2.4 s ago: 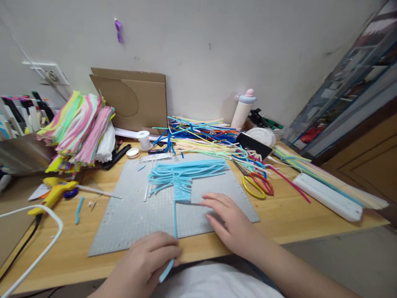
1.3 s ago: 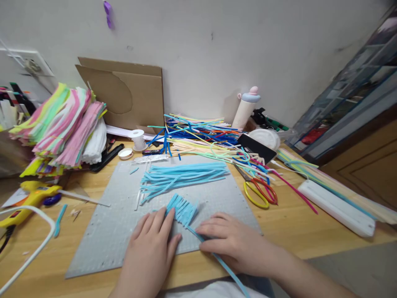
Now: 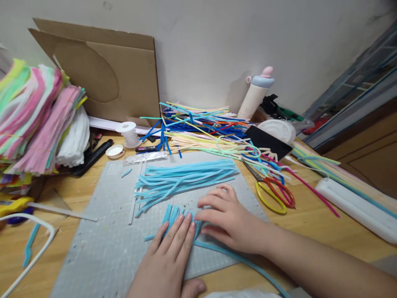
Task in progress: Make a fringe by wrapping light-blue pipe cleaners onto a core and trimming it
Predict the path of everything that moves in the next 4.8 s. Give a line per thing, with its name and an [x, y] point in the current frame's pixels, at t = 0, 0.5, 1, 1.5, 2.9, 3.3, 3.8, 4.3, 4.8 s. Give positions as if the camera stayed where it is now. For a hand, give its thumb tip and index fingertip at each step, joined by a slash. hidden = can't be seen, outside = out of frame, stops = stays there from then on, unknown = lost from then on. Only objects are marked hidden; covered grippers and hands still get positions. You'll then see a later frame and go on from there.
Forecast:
right hand: [204, 227]/[199, 223] [201, 222]/[201, 225] [260, 145]/[260, 139] [259, 144]/[269, 132] [278, 147]/[283, 145] [276, 151]/[280, 147] [283, 143]/[290, 139] [213, 268]/[185, 220] [207, 277]/[182, 215]

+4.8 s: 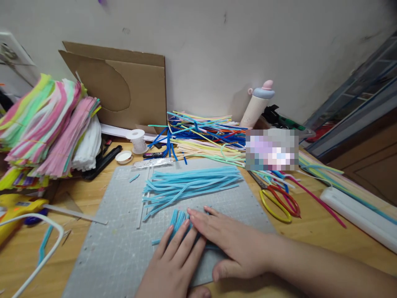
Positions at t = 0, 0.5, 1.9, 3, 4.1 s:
right hand: [215, 282]/[191, 220] [278, 163]/[271, 160] [275, 164]/[270, 160] [276, 148]/[271, 142] [279, 143]/[273, 143]

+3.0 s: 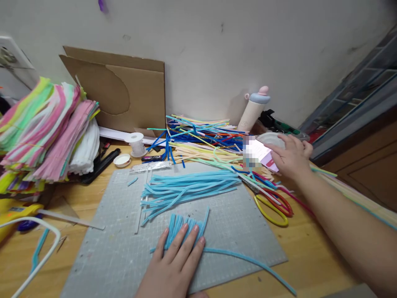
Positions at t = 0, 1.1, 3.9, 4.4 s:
right hand: [272, 151]/[267, 146] [276, 147]/[269, 147] [251, 188]/[252, 192] [220, 182]/[216, 184]

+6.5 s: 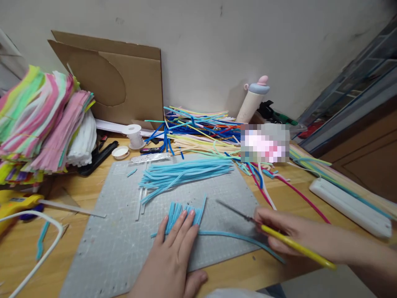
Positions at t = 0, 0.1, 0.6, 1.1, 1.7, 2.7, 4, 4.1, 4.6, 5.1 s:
scissors with red and yellow handles: [261, 225] [255, 225] [241, 234] [239, 229] [229, 221] [225, 219] [225, 219] [225, 218] [259, 198] [260, 197]
left hand: [199, 268]/[201, 229] [199, 268]/[200, 228] [203, 275]/[202, 230] [200, 273]/[202, 231] [199, 275]/[203, 230] [200, 275]/[203, 230] [200, 276]/[203, 230] [200, 276]/[203, 230] [198, 274]/[205, 230] [202, 269]/[204, 226]
right hand: [259, 246]/[265, 240] [251, 239]/[260, 234] [241, 254]/[248, 239] [240, 245]/[248, 235] [228, 231]/[229, 215] [223, 231]/[227, 214] [221, 233]/[227, 215] [222, 231]/[227, 215] [258, 205]/[262, 200] [227, 184]/[223, 182]

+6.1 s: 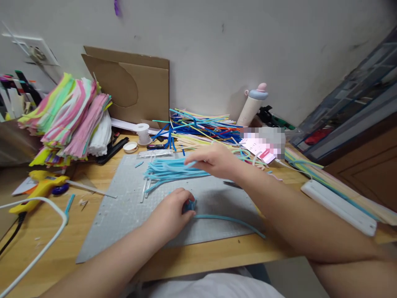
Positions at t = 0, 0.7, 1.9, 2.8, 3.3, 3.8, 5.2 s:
light-blue pipe cleaner fringe on a core: [188, 206] [185, 205] [186, 205] [186, 205] [186, 199] stops
light-blue pipe cleaner: hidden [190, 192] [223, 211] [226, 215] [226, 213] [225, 216] [221, 225]
left hand: [192, 212]/[195, 205] [191, 213]/[196, 208] [191, 209]/[193, 210] [189, 210]/[190, 211] [189, 208]/[190, 202] [187, 202]/[188, 200] [186, 202]/[187, 202]
right hand: [191, 164]/[186, 165] [197, 204]/[193, 195] [198, 200]/[197, 205] [194, 209]/[194, 211] [191, 201]/[191, 203] [192, 202]/[192, 205] [191, 200]/[196, 207]

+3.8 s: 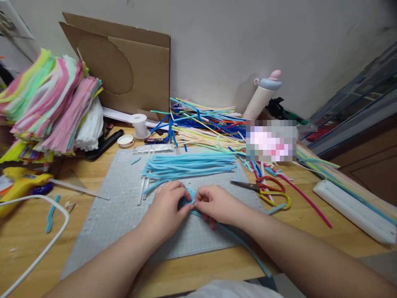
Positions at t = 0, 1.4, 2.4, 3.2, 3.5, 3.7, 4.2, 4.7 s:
light-blue pipe cleaner: [234, 222] [230, 233] [229, 235] [230, 236] [231, 238] [231, 238] [231, 240] [237, 233]
left hand: [191, 205]/[192, 203] [189, 205]/[190, 204] [188, 205]/[191, 207] [192, 205]/[200, 201] [191, 206]/[197, 203] [192, 207]/[197, 204] [191, 207]/[194, 210] [193, 209]/[196, 206]

